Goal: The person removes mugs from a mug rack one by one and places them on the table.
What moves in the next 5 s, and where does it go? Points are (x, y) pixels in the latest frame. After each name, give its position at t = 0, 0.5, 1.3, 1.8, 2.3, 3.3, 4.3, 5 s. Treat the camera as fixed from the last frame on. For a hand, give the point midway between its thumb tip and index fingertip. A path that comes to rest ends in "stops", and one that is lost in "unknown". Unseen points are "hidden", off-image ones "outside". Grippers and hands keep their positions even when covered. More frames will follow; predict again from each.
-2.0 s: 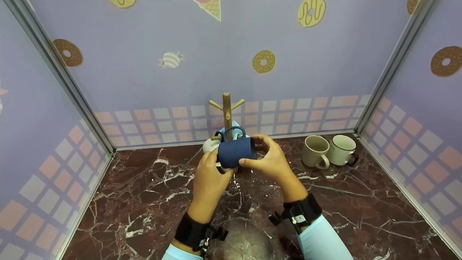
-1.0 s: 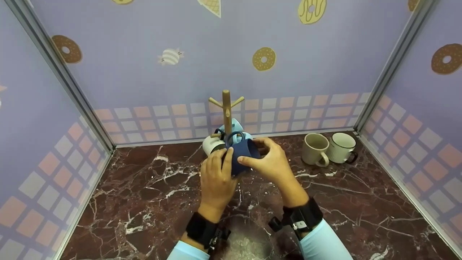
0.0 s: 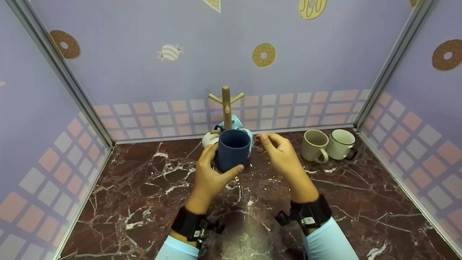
navy blue mug: (234, 150) (240, 158) (240, 152) (261, 133) (282, 135) (288, 146) stops
left hand: (232, 151) (237, 157) (230, 152) (239, 151) (258, 171) (263, 180) (263, 183) (255, 173)
right hand: (256, 134) (252, 140) (260, 147) (278, 137) (290, 138) (290, 148) (288, 151) (293, 137)

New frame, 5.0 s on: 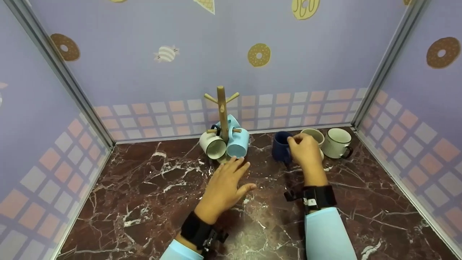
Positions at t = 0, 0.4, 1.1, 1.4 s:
left hand: (249, 171) (232, 158) (213, 149) (211, 149)
right hand: (288, 136) (258, 115) (223, 84) (216, 82)

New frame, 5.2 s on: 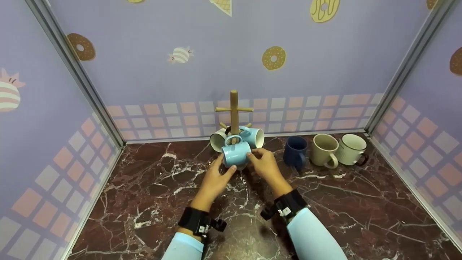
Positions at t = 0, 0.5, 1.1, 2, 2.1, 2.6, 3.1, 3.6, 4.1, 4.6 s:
light blue mug: (236, 154) (237, 154) (239, 153) (240, 155) (240, 156) (234, 158) (227, 156) (190, 147) (142, 152) (134, 162)
left hand: (226, 156) (229, 157) (232, 158) (218, 155) (220, 155) (223, 160) (215, 157) (177, 150) (132, 156) (123, 166)
right hand: (246, 150) (246, 151) (249, 151) (248, 153) (246, 154) (240, 156) (235, 153) (219, 172) (207, 194) (200, 205)

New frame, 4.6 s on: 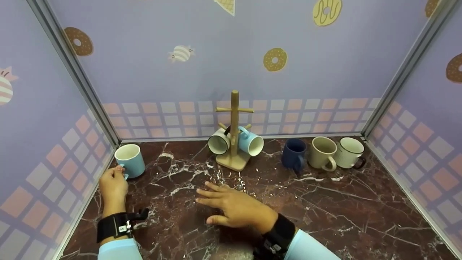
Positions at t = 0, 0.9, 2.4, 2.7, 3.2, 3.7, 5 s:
left hand: (119, 165) (113, 170) (198, 148) (209, 150) (222, 156) (227, 161) unknown
right hand: (199, 207) (198, 208) (244, 158) (248, 155) (251, 153) (249, 145) (229, 90)

